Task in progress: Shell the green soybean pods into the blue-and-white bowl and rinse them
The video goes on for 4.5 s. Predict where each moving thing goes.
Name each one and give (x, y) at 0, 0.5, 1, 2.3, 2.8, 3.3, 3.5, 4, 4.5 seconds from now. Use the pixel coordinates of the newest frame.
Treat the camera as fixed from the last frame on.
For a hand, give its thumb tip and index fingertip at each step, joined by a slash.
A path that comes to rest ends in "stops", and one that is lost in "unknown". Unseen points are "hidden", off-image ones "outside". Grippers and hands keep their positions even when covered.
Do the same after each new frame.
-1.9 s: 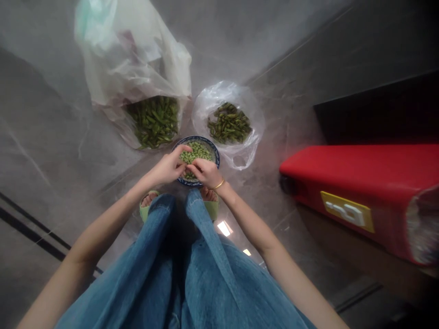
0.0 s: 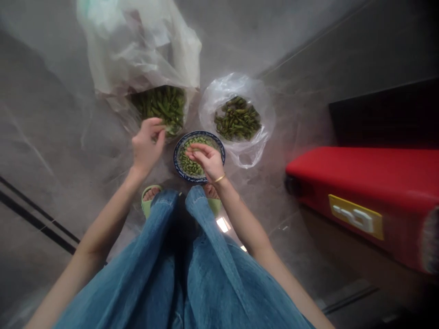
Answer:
green soybean pod: hidden hidden hidden hidden hidden (230, 106) (225, 117) (205, 150) (198, 146)
left hand: (162, 131)/(161, 121) (129, 129)/(137, 124) (179, 146)/(185, 141) (166, 127)/(176, 119) (191, 126)/(192, 123) (191, 132)/(193, 131) (193, 136)/(197, 125) (199, 154)/(206, 144) (194, 147)/(198, 141)
right hand: (191, 145)/(187, 142) (177, 178)/(168, 173) (193, 191)/(190, 191) (232, 114)/(229, 107) (247, 96)/(242, 92) (232, 108)/(233, 106) (227, 118)/(226, 120) (210, 139)/(206, 157) (204, 144)/(199, 160)

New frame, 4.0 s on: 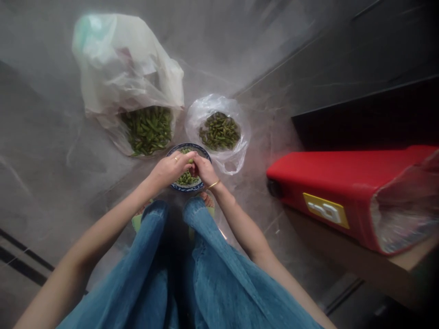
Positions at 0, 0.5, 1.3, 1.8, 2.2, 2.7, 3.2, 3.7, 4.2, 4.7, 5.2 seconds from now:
green soybean pod: (193, 161) (186, 157) (185, 168) (168, 153) hidden hidden hidden hidden hidden hidden hidden
green soybean pod: hidden hidden hidden hidden hidden hidden (222, 140) (225, 138) (190, 166) stops
left hand: (188, 165)/(193, 155) (183, 158)/(186, 153) (181, 168)/(181, 159) (166, 159)/(167, 149) (140, 143)/(129, 129) (164, 149)/(164, 135) (171, 155)/(176, 145) (176, 157)/(182, 148) (182, 169)/(191, 158) (180, 170)/(189, 162) (185, 171)/(193, 160)
right hand: (197, 151)/(194, 167) (191, 155)/(188, 170) (188, 168)/(183, 174) (196, 160)/(190, 164) (235, 140)/(233, 131) (215, 134)/(220, 123) (223, 142)/(222, 138) (220, 140)/(223, 138) (189, 157)/(191, 171) (183, 156)/(193, 172) (186, 151)/(186, 164)

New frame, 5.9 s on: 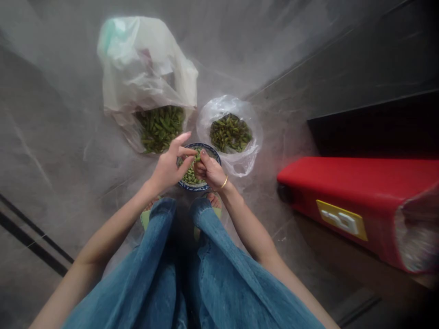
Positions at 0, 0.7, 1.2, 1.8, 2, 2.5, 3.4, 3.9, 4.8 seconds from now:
green soybean pod: (198, 155) (192, 161) (195, 167) (193, 168) (194, 169) hidden hidden hidden hidden
green soybean pod: hidden hidden hidden hidden hidden (245, 139) (203, 168) (199, 166) (199, 163)
left hand: (191, 157)/(188, 134) (192, 164)/(189, 145) (191, 167)/(190, 157) (189, 167)/(189, 159) (191, 170)/(192, 160) (160, 138)/(166, 129) (201, 172)/(205, 160) (196, 170)/(202, 158) (197, 170)/(201, 155)
right hand: (202, 146)/(207, 169) (194, 156)/(198, 174) (198, 161)/(196, 178) (195, 164)/(193, 180) (194, 163)/(195, 175) (241, 138)/(242, 139) (203, 162)/(205, 175) (201, 163)/(201, 176) (202, 161)/(194, 171)

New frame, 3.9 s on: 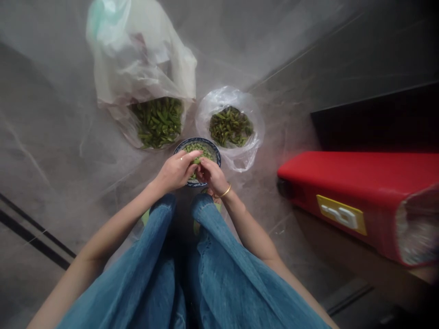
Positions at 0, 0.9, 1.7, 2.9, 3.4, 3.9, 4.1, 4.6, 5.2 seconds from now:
green soybean pod: (198, 161) (198, 158) (195, 156) (199, 161) (187, 164) hidden hidden hidden hidden
left hand: (194, 165)/(201, 153) (196, 165)/(200, 149) (195, 160)/(192, 138) (199, 165)/(200, 150) (183, 151)/(194, 149) unknown
right hand: (199, 157)/(200, 171) (201, 156)/(193, 166) (199, 156)/(194, 164) (204, 156)/(203, 169) (207, 152)/(203, 164) (210, 121)/(207, 120) (235, 135)/(234, 135) (228, 139)/(225, 137) (188, 158)/(188, 158)

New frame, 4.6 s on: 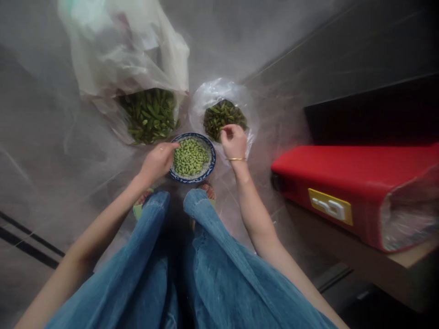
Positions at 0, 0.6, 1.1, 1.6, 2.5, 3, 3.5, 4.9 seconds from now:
green soybean pod: hidden hidden hidden hidden hidden hidden (235, 133) (183, 158)
left hand: (172, 153)/(179, 147) (180, 172)/(187, 168) (180, 172)/(187, 168) (178, 166)/(185, 163) (175, 160)/(182, 157) (171, 156)/(177, 154) (173, 157)/(180, 155) (182, 161)/(185, 152)
right hand: (222, 134)/(219, 132) (182, 154)/(183, 155) (185, 143)/(186, 143) (175, 108)/(172, 109) (179, 115)/(167, 105) (182, 138)/(176, 129) (233, 132)/(232, 130) (187, 157)/(187, 171)

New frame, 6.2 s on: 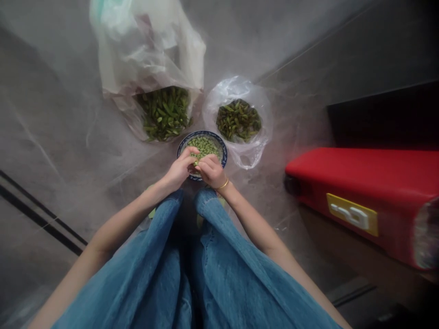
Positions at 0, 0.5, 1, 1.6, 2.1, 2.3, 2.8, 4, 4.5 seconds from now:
green soybean pod: hidden hidden hidden hidden hidden (237, 124) (229, 135) (204, 149) (201, 148)
left hand: (197, 161)/(196, 154) (205, 156)/(205, 148) (198, 155)/(202, 149) (156, 119)/(146, 105) (178, 139)/(184, 131) (188, 146)/(194, 141) (194, 147)/(199, 136) (197, 156)/(206, 143) (195, 155)/(206, 139)
right hand: (195, 169)/(196, 173) (207, 170)/(200, 172) (200, 151)/(196, 159) (220, 145)/(200, 146) (238, 123)/(241, 117) (236, 125)/(236, 122) (230, 128)/(229, 130) (208, 144)/(205, 162) (198, 148)/(197, 157)

